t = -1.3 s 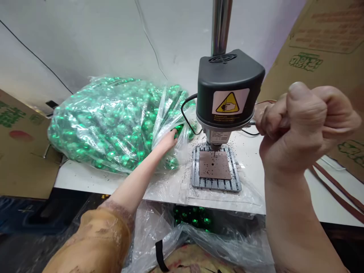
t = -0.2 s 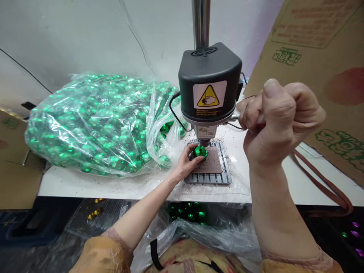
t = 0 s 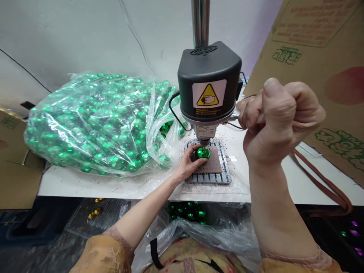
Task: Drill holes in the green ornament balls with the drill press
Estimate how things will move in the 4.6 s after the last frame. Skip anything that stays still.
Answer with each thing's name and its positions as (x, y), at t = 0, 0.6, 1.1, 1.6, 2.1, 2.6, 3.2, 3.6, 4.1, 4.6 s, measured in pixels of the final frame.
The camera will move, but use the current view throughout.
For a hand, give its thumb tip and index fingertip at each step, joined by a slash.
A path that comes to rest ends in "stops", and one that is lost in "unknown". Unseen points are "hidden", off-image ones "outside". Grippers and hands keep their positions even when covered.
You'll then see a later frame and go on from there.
drill press feed lever: (238, 117) (237, 120) (236, 123) (236, 125) (236, 128) (239, 110) stops
green ornament ball: (202, 154) (205, 156) (205, 156) (204, 156) (205, 157) (200, 160) (201, 219) hidden hidden hidden
green ornament ball: hidden hidden hidden hidden hidden hidden hidden (164, 135) (185, 149) (195, 149)
left hand: (207, 158)/(201, 146) (210, 162)/(203, 149) (210, 163)/(203, 150) (210, 162)/(203, 149) (210, 162)/(203, 149) (208, 167)/(200, 156) (187, 182)/(195, 174) (167, 139)/(169, 136) (181, 140)/(184, 140) (197, 150)/(191, 143)
right hand: (268, 84)/(263, 122) (261, 98)/(264, 134) (257, 121)/(261, 145) (248, 133)/(263, 155) (246, 138)/(259, 159) (257, 53)/(266, 88) (259, 51)/(263, 90) (259, 52)/(265, 91) (261, 50)/(265, 91) (261, 49)/(267, 90)

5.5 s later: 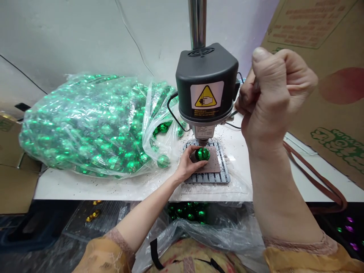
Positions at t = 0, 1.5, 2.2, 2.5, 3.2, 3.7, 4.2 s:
drill press feed lever: (235, 112) (234, 119) (233, 122) (234, 123) (233, 116) stops
green ornament ball: (202, 155) (203, 156) (203, 156) (203, 156) (203, 156) (198, 214) hidden
left hand: (208, 161)/(201, 149) (210, 161)/(201, 150) (210, 161)/(201, 150) (209, 162)/(201, 150) (210, 160)/(201, 150) (196, 232)/(211, 227) (166, 140)/(170, 134)
right hand: (252, 49)/(264, 89) (263, 88)/(261, 127) (249, 126)/(261, 149) (243, 135)/(258, 153) (254, 82)/(260, 118) (257, 61)/(263, 102) (257, 63)/(261, 103)

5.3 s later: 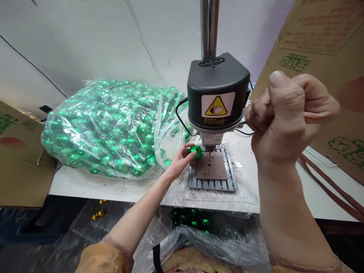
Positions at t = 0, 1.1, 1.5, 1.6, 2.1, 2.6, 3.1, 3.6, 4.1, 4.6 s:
drill press feed lever: (245, 122) (247, 124) (245, 129) (244, 129) (244, 131) (244, 135) (246, 123) stops
green ornament ball: (197, 152) (210, 161) (211, 161) (211, 161) (211, 161) (211, 161) (208, 169) hidden hidden hidden
left hand: (198, 151)/(195, 145) (215, 168)/(208, 155) (215, 168)/(208, 155) (215, 168)/(208, 155) (215, 168)/(208, 155) (215, 168)/(208, 155) (215, 176)/(208, 164) (201, 234)/(204, 224) (173, 136)/(176, 131) (179, 130)/(180, 127)
right hand: (273, 77)/(274, 116) (274, 84)/(275, 122) (270, 122)/(274, 153) (267, 127)/(275, 155) (258, 141)/(271, 163) (251, 150)/(267, 169) (270, 78)/(278, 115) (275, 79)/(273, 118) (274, 80)/(271, 118) (273, 83)/(269, 121)

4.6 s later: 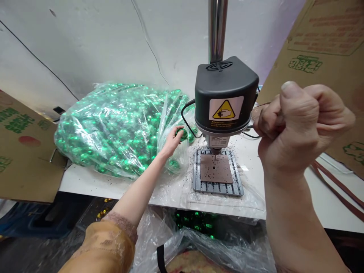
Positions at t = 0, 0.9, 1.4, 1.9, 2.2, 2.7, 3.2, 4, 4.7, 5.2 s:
drill press feed lever: (252, 126) (255, 127) (255, 127) (252, 132) (252, 133) (253, 135) (252, 139) (253, 127) stops
green ornament ball: (181, 134) (211, 160) (215, 164) (216, 164) (216, 164) (216, 164) (216, 164) (211, 232) hidden hidden
left hand: (184, 131)/(185, 129) (214, 165)/(209, 153) (221, 172)/(213, 157) (220, 172)/(213, 157) (220, 172)/(213, 157) (221, 172)/(213, 157) (220, 172)/(213, 157) (210, 246)/(221, 238) (184, 133)/(183, 131) (183, 132)/(183, 130)
right hand: (284, 86)/(279, 124) (288, 88)/(285, 126) (286, 88)/(287, 126) (281, 129)/(282, 157) (275, 136)/(282, 161) (265, 145)/(283, 168) (259, 154)/(275, 175) (283, 83)/(288, 121) (284, 84)/(280, 123) (285, 85)/(279, 123)

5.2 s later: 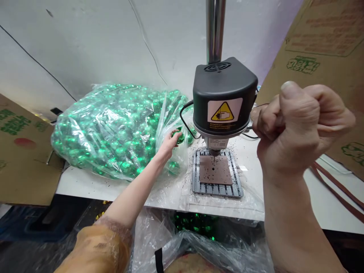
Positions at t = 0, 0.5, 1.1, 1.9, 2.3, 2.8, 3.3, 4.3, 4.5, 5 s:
drill press feed lever: (251, 127) (253, 128) (254, 130) (254, 129) (252, 133) (250, 135) (251, 136) (251, 130) stops
green ornament ball: (178, 136) (201, 156) (211, 162) (214, 165) (214, 165) (215, 165) (215, 165) (209, 233) hidden hidden
left hand: (182, 133)/(182, 132) (203, 158)/(197, 151) (216, 169)/(210, 155) (219, 173)/(213, 157) (219, 174)/(213, 158) (219, 174)/(213, 158) (219, 174)/(213, 158) (211, 246)/(215, 234) (199, 241)/(203, 223) (186, 150)/(190, 149)
right hand: (283, 87)/(279, 125) (285, 89)/(282, 127) (286, 89)/(287, 128) (280, 92)/(287, 129) (279, 128)/(284, 158) (267, 141)/(282, 167) (262, 150)/(281, 172) (281, 94)/(281, 131) (281, 94)/(278, 130) (282, 98)/(277, 136)

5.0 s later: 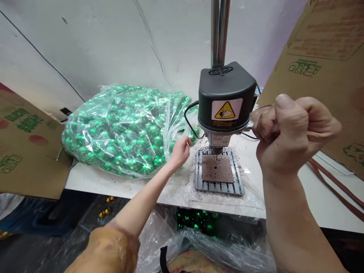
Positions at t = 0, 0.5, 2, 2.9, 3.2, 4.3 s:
green ornament ball: hidden hidden (205, 157) (216, 163) stops
right hand: (278, 98)/(274, 132) (279, 100)/(273, 133) (280, 101)/(279, 134) (282, 102)/(285, 134) (279, 107)/(282, 138) (262, 143)/(280, 165)

